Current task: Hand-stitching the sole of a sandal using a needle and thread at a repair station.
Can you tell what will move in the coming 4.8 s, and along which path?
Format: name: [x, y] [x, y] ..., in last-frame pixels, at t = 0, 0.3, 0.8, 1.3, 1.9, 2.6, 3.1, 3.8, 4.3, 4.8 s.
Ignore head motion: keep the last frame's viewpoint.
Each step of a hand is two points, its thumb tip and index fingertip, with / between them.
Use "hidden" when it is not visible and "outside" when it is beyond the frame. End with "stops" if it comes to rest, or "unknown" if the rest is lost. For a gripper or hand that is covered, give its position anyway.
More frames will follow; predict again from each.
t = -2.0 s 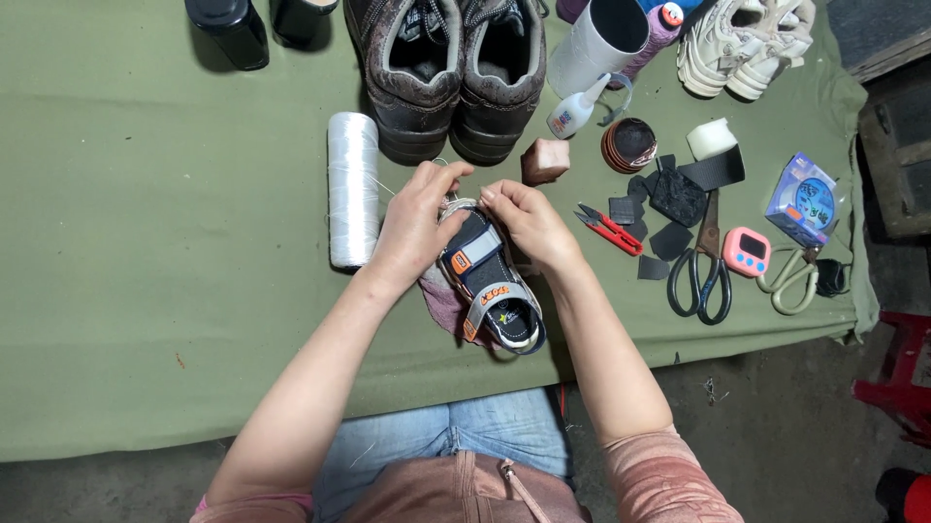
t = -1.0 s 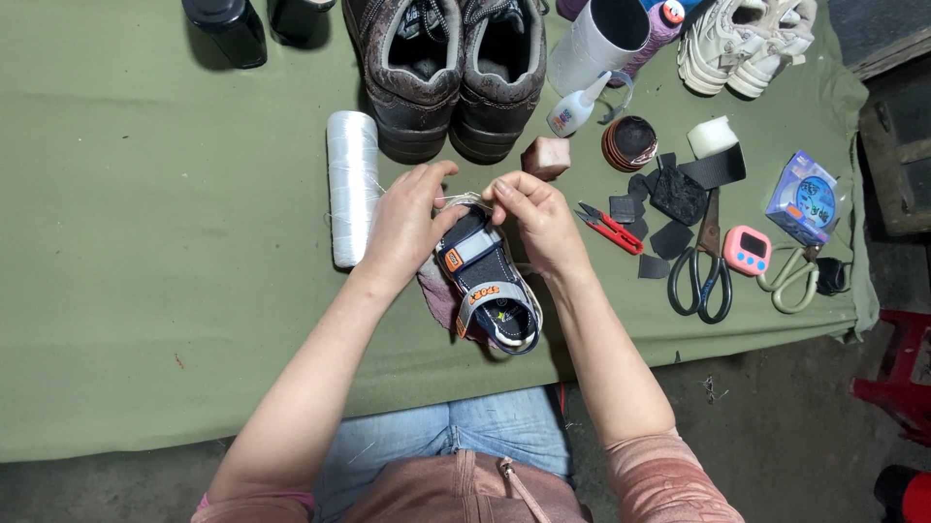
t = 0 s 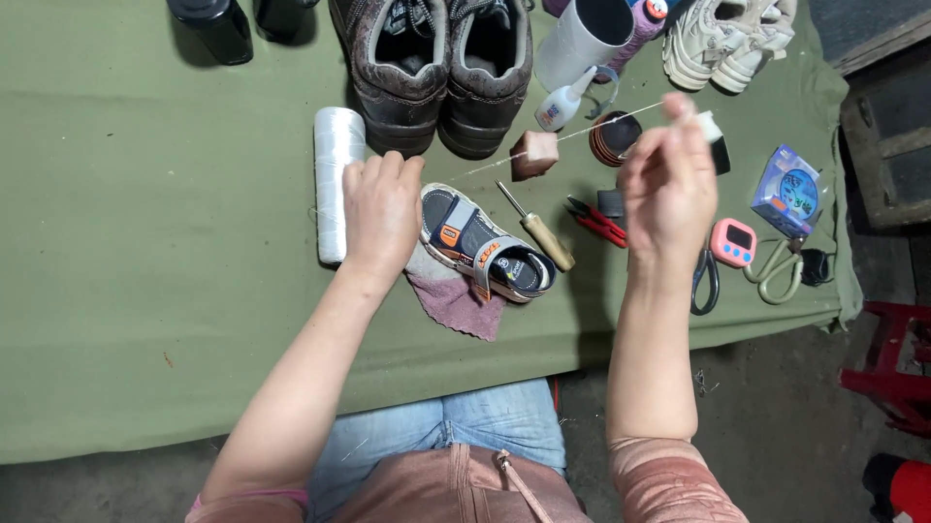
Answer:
wooden-handled stitching awl: [538, 230] [538, 230] [538, 230] [533, 221] [510, 223] [505, 226] stops
white stitching thread: [538, 147] [484, 169] [473, 187] [478, 184] [494, 182] stops
left hand: [410, 181]/[420, 165] [405, 173]/[396, 185] [399, 173]/[394, 180] [434, 199]/[434, 169] [451, 216]/[446, 195] stops
right hand: [667, 127]/[669, 101] [530, 194]/[541, 149] [469, 277]/[493, 233] [526, 239]/[542, 208] [515, 236]/[511, 211] [507, 237]/[502, 215] stops

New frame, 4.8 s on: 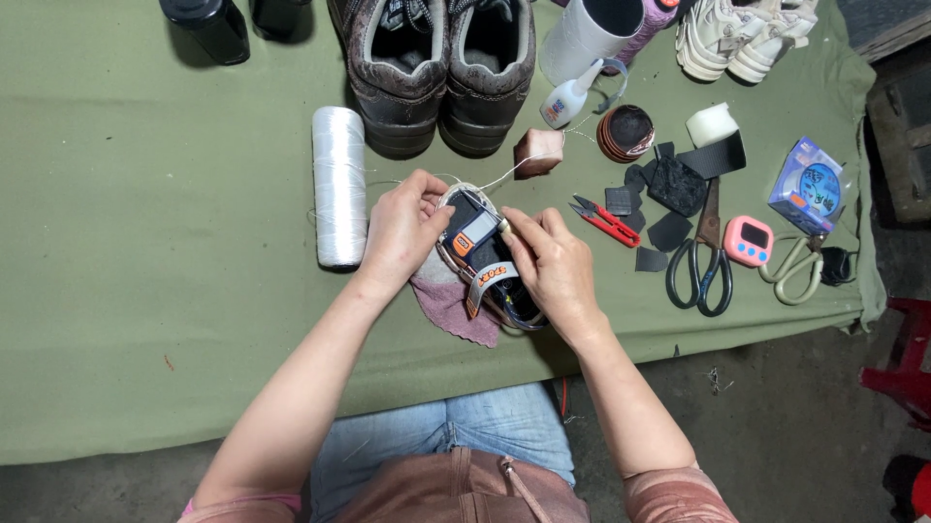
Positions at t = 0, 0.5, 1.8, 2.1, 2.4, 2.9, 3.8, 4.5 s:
child's sandal with grey straps: [486, 257] [484, 258] [478, 260] [477, 262] [476, 262] [476, 263] [466, 245] [471, 247]
wooden-handled stitching awl: [502, 222] [497, 215] [481, 208] [482, 211] [482, 213] [485, 218] [481, 204] [487, 200]
white stitching thread: [495, 180] [495, 180] [471, 186] [461, 185] [458, 183] [456, 180] [446, 160] [442, 155]
left hand: [452, 214]/[447, 194] [453, 212]/[449, 193] [416, 177]/[418, 176] [431, 185]/[424, 184] [435, 194]/[436, 190] [441, 196]/[430, 183] [427, 172]/[410, 135] [443, 180]/[442, 156]
right hand: [506, 236]/[503, 213] [503, 230]/[497, 212] [484, 221]/[482, 202] [488, 226]/[483, 204] [486, 226]/[483, 204] [488, 223]/[482, 203] [479, 209]/[477, 182] [474, 212]/[480, 174]

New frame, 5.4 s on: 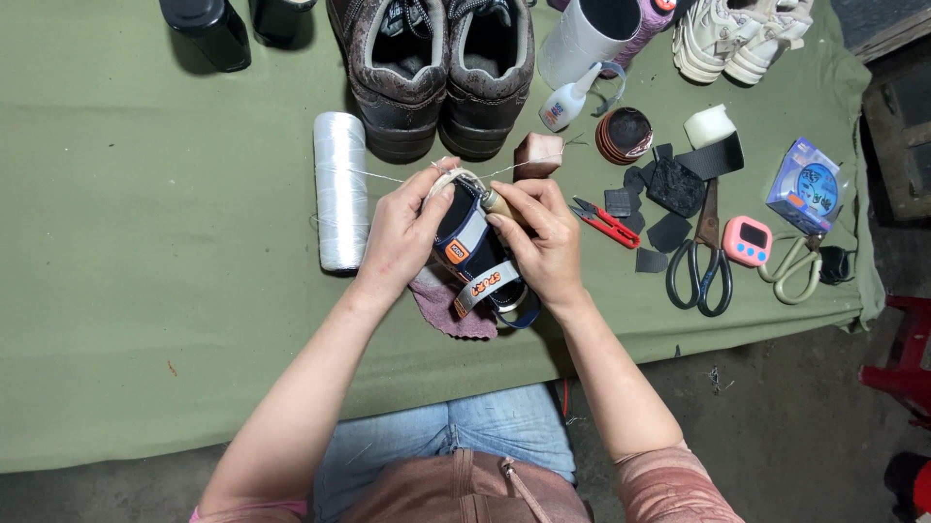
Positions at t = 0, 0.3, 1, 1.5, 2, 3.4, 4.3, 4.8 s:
child's sandal with grey straps: [477, 250] [476, 249] [487, 258] [494, 260] [492, 264] [458, 232] [469, 247] [470, 254]
wooden-handled stitching awl: [496, 203] [495, 204] [502, 210] [509, 211] [511, 215] [542, 235] [553, 235] [553, 235]
white stitching thread: [444, 164] [443, 165] [452, 174] [460, 176] [460, 181] [441, 163] [432, 168] [438, 178]
left hand: [450, 186]/[460, 162] [451, 188]/[457, 159] [461, 201]/[422, 138] [472, 209]/[443, 172] [464, 209]/[439, 157] [427, 172]/[399, 132] [429, 188]/[414, 152] [431, 177]/[434, 175]
right hand: [489, 213]/[493, 182] [488, 214]/[492, 182] [496, 219]/[499, 191] [501, 223]/[504, 196] [504, 226]/[507, 199] [538, 245]/[544, 219] [454, 170]/[454, 174] [451, 173]/[447, 180]

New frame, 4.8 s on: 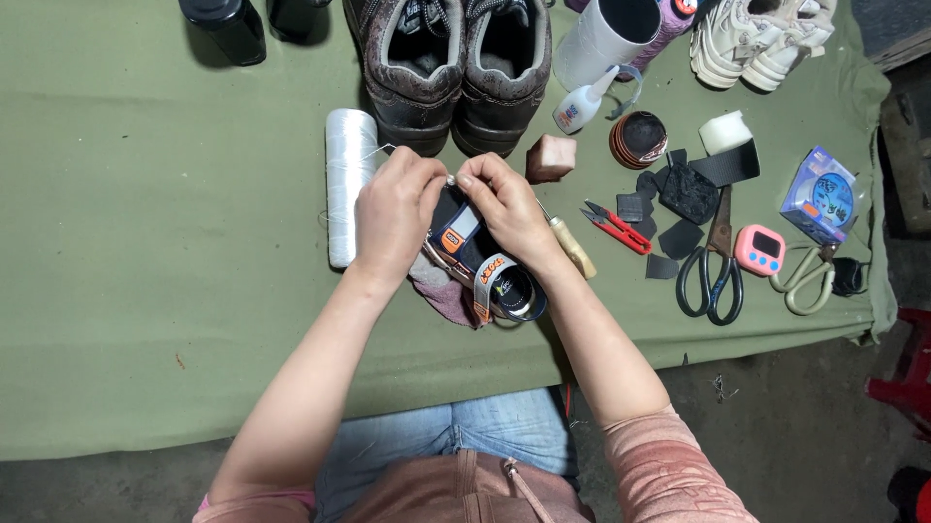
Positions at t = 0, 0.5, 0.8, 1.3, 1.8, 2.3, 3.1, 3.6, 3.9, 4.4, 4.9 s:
white stitching thread: [449, 179] [441, 181] [445, 178] [445, 181] [450, 180] [445, 186] [445, 189] [452, 177] [457, 178] [474, 188] [467, 188]
left hand: [442, 178]/[445, 176] [428, 172]/[430, 169] [434, 168]/[433, 166] [432, 169]/[443, 170] [439, 204]/[448, 171] [442, 178]/[439, 179] [437, 194]/[431, 196] [450, 176]/[449, 174] [455, 177]/[444, 176] [470, 186]/[454, 188] [466, 191]/[463, 190]
right hand: [463, 174]/[458, 181] [450, 184]/[453, 183] [455, 179]/[451, 167] [455, 184]/[449, 182] [468, 183]/[458, 171] [448, 194]/[448, 175] [455, 193]/[453, 190] [455, 193]/[453, 193] [460, 195]/[458, 192] [484, 190]/[483, 188] [473, 189]/[465, 196]

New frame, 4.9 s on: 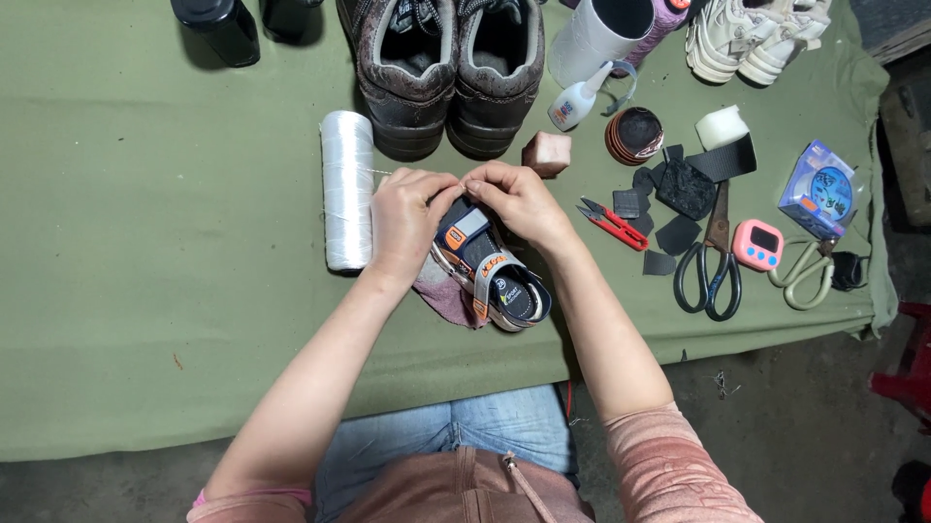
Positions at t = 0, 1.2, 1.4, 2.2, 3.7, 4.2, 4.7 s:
white stitching thread: [463, 186] [449, 180] [447, 172] [510, 162] [399, 199] [393, 228] [383, 230]
left hand: [462, 189]/[458, 188] [438, 165]/[444, 171] [440, 168]/[440, 169] [428, 186]/[447, 158] [394, 157]/[373, 107] [428, 166]/[412, 134] [420, 173]/[405, 142]
right hand: [469, 187]/[461, 193] [464, 185]/[463, 180] [444, 202]/[446, 166] [654, 155]/[618, 166] unknown

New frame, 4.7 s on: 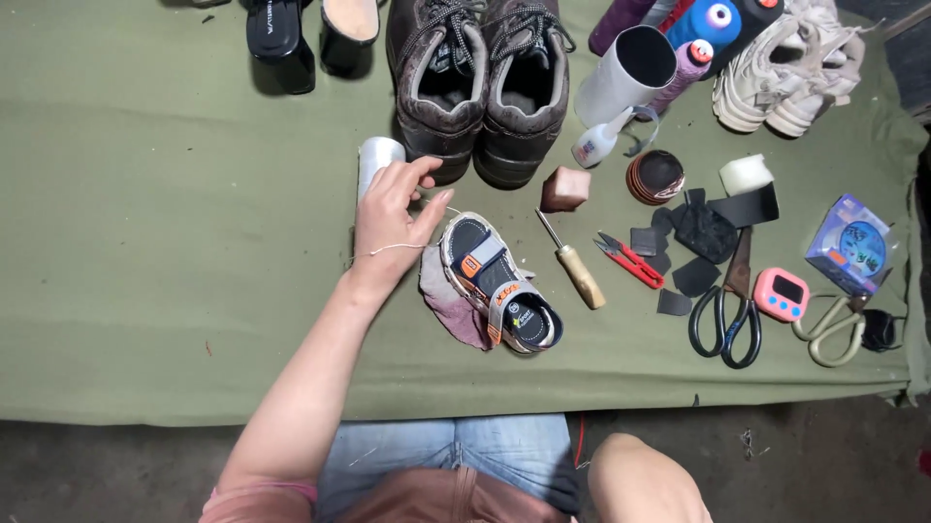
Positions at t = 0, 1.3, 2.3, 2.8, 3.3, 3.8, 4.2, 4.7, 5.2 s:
child's sandal with grey straps: [499, 283] [504, 296] [467, 310] [474, 318] [481, 310] [481, 310] [484, 309] [486, 309] [493, 301]
wooden-handled stitching awl: [572, 261] [572, 261] [572, 261] [572, 261] [574, 257] [575, 253] [504, 273] [509, 271] [515, 266]
white stitching thread: [415, 244] [508, 219] [457, 239] [484, 249] [487, 199] [485, 212] stops
pinkish-brown wax block: [566, 189] [566, 189] [566, 189] [566, 189] [576, 184] [621, 204] stops
left hand: [454, 195]/[443, 166] [479, 209]/[464, 185] [443, 180]/[453, 169] [456, 172]/[464, 159] [457, 190]/[461, 161] [443, 214]/[438, 201] [451, 250]/[446, 248] [460, 237]/[463, 238] [472, 238]/[469, 230]

